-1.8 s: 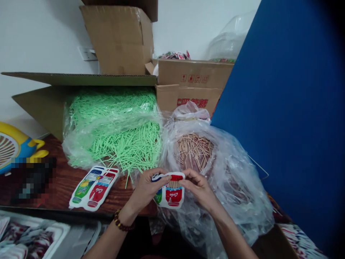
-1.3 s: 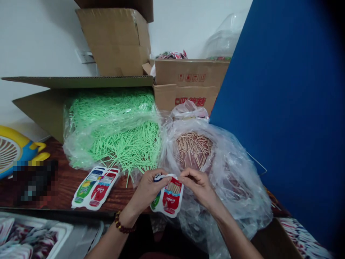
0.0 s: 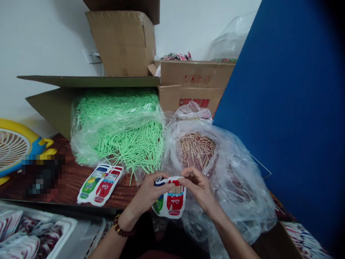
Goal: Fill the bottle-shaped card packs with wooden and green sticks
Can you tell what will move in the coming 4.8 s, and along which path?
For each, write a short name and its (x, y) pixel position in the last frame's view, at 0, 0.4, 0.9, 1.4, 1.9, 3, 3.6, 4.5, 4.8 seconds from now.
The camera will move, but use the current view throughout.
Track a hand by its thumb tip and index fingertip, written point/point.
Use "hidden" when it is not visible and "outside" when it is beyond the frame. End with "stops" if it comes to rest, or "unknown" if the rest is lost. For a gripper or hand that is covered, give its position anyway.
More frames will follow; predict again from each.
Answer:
bottle-shaped cola and lemon pack: (169, 197) (167, 200) (165, 200) (164, 202) (161, 209) (183, 206) (171, 209) (163, 207) (163, 206)
left hand: (174, 184)/(172, 185) (171, 183)/(171, 186) (171, 182)/(171, 187) (171, 181)/(169, 187) (168, 187)/(166, 191) (189, 189)/(184, 187) (176, 188)/(173, 193) (168, 194)/(167, 197) (166, 191)/(169, 196)
right hand: (181, 180)/(182, 178) (179, 183)/(178, 185) (178, 185)/(174, 186) (176, 186)/(175, 187) (190, 162)/(191, 164) unknown

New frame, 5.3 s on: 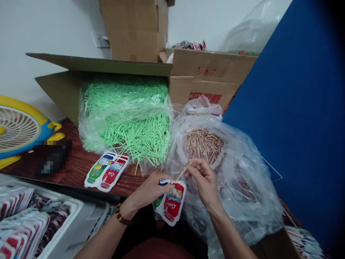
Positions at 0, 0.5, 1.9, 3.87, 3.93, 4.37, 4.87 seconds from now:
bottle-shaped cola and lemon pack: (170, 201) (170, 202) (178, 188) (255, 178) stops
left hand: (176, 186)/(179, 191) (174, 188)/(179, 190) (182, 178)/(183, 172) (99, 168)/(98, 162) (98, 169)/(97, 163) (103, 164)/(98, 161) (102, 162)/(100, 160)
right hand: (190, 166)/(191, 164) (191, 166)/(191, 163) (185, 184)/(184, 180) (154, 147)/(154, 149) (158, 147)/(157, 149) (162, 150)/(166, 150) (161, 151)/(161, 152)

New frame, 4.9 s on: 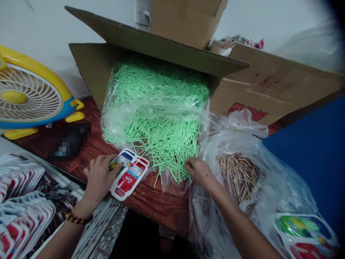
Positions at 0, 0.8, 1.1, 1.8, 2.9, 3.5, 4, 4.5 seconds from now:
bottle-shaped cola and lemon pack: (126, 174) hidden hidden (124, 176) (148, 217) (159, 233) (157, 229) (160, 228)
small bunch of green sticks: hidden (191, 157) (196, 159) (178, 167) (179, 176) (181, 167) (182, 161) (186, 169)
right hand: (188, 166)/(186, 166) (188, 159)/(188, 163) (194, 155)/(194, 157) (175, 168)/(174, 167) (178, 176)/(175, 176) (174, 166)/(170, 166) (180, 163)/(177, 160) (183, 169)/(181, 168)

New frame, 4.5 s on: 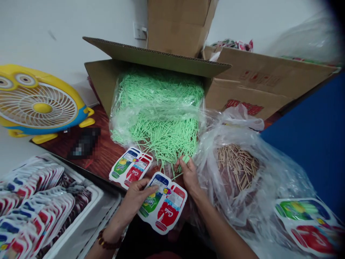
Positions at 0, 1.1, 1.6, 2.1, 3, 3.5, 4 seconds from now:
bottle-shaped cola and lemon pack: (163, 203) (163, 210) (169, 211) (174, 220) (179, 190) (178, 180) (181, 179)
small bunch of green sticks: (185, 160) (187, 163) (188, 167) (185, 175) (176, 172) stops
left hand: (158, 188)/(158, 189) (160, 193)/(160, 195) (164, 190)/(164, 195) (169, 192)/(168, 199) (172, 175)/(174, 174) (177, 173)/(177, 169) (178, 173)/(179, 171)
right hand: (182, 160)/(180, 159) (183, 165)/(182, 163) (189, 162)/(188, 160) (187, 170)/(186, 168) (183, 175)/(177, 163) (184, 168)/(181, 164) (185, 163)/(184, 164)

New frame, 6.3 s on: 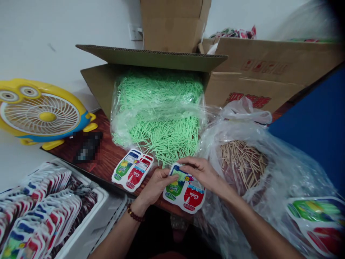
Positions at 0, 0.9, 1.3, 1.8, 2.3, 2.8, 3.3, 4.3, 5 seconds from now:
bottle-shaped cola and lemon pack: (185, 189) (186, 191) (183, 190) (185, 185) (186, 185) (184, 189) (192, 199) (207, 194) (213, 190)
small bunch of green sticks: (178, 177) (180, 179) (178, 180) (179, 172) (177, 173) (176, 179) (184, 186) hidden hidden
left hand: (178, 176)/(182, 176) (178, 175)/(184, 177) (178, 174)/(183, 177) (181, 180)/(182, 175) (182, 182)/(183, 177) (186, 185)/(184, 177) (197, 193)/(194, 191) (211, 189)/(206, 191) (218, 188)/(212, 189)
right hand: (181, 167)/(177, 165) (183, 170)/(178, 168) (184, 170)/(182, 176) (185, 168)/(186, 172) (184, 165)/(182, 168) (194, 176)/(194, 178) (202, 185)/(203, 187) (213, 183)/(216, 190) (223, 178)/(223, 186)

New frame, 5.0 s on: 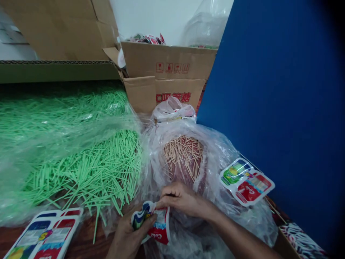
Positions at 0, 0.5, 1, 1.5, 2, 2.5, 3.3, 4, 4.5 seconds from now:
bottle-shaped cola and lemon pack: (151, 222) (147, 223) (143, 223) (137, 233) (138, 232) (137, 242) outside stops
small bunch of wooden sticks: hidden hidden hidden hidden hidden (184, 146) (176, 177) (183, 169) (185, 168)
right hand: (158, 201)/(164, 207) (185, 135)/(184, 133) (184, 135)/(183, 133) (188, 139)/(186, 138) (186, 140)/(182, 138) (184, 147)/(184, 152) (179, 172)/(174, 174) (189, 172)/(184, 174) (182, 169)/(178, 168)

